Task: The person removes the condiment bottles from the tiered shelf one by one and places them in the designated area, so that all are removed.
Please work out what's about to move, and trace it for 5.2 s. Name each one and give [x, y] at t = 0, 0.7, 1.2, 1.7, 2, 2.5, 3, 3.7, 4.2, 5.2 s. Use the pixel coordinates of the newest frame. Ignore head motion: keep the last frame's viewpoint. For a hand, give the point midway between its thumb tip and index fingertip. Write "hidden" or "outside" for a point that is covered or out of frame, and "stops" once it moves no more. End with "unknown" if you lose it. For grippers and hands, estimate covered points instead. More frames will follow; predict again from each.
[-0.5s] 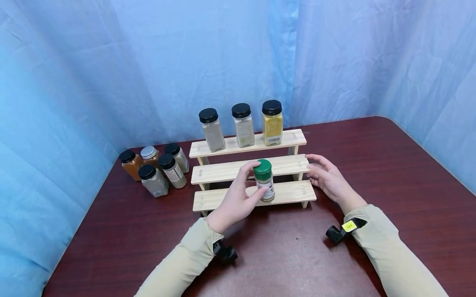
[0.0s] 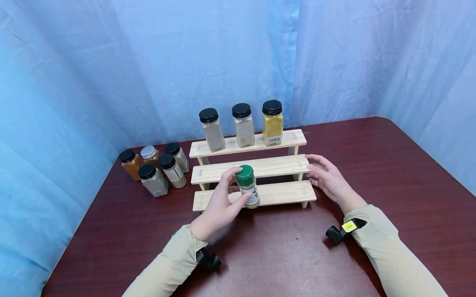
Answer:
green-lidded spice bottle: [248, 186] [213, 190] [192, 193] [157, 189] [134, 181] [108, 175] [119, 178] [128, 184] stops
left hand: [251, 181] [216, 185] [194, 189] [156, 184] [132, 177] [103, 170] [116, 171] [129, 176] [129, 180] [128, 181]

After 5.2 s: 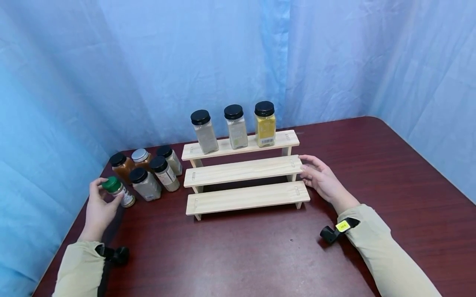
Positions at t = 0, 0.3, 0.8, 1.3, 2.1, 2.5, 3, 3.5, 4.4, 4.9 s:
left hand: [119, 185] [120, 184] [117, 180] [106, 178] [120, 172] [135, 165] [159, 147] [191, 138] [205, 127] [206, 128]

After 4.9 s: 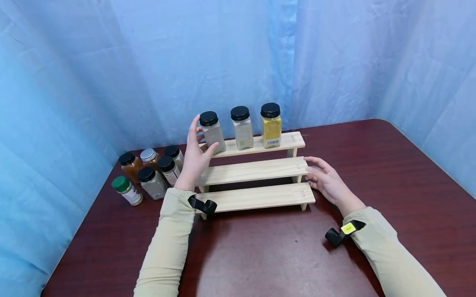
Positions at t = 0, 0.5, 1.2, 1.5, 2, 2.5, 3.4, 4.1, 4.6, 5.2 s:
black-lidded jar of gray spice: [213, 133] [212, 135] [206, 140] [205, 142] [204, 147] [192, 160] [174, 193] [176, 203] [174, 204] [172, 206]
left hand: [213, 129] [214, 131] [208, 138] [207, 140] [204, 147] [192, 160] [175, 194] [177, 199] [174, 201] [170, 201]

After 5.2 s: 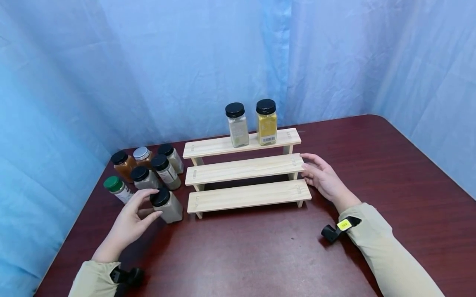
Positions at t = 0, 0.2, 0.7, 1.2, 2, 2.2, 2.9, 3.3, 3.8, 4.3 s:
left hand: [165, 201] [166, 201] [166, 195] [165, 192] [165, 192] [163, 192] [155, 181] [163, 178] [177, 170] [194, 150]

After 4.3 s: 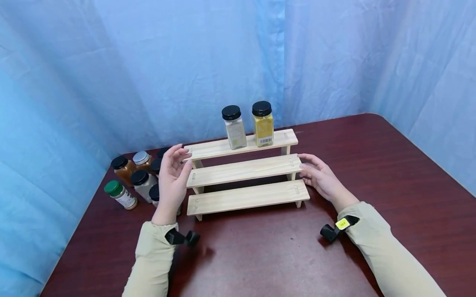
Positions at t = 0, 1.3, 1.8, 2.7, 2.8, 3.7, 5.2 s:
black-lidded jar of off-white spice: [234, 127] [234, 127] [235, 127] [233, 136] [233, 138] [224, 153] [126, 190]
left hand: [192, 153] [232, 128] [233, 123] [234, 133] [234, 135] [224, 152] [121, 186]

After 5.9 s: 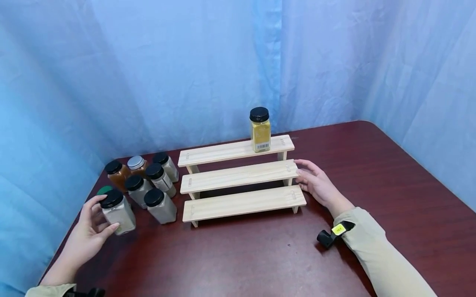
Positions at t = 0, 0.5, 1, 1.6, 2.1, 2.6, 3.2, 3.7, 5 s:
black-lidded jar of off-white spice: [118, 212] [130, 218] [130, 216] [125, 221] [127, 220] [132, 214] stops
left hand: [117, 207] [131, 212] [129, 212] [125, 213] [125, 210] [130, 205] [128, 206] [115, 200] [167, 157]

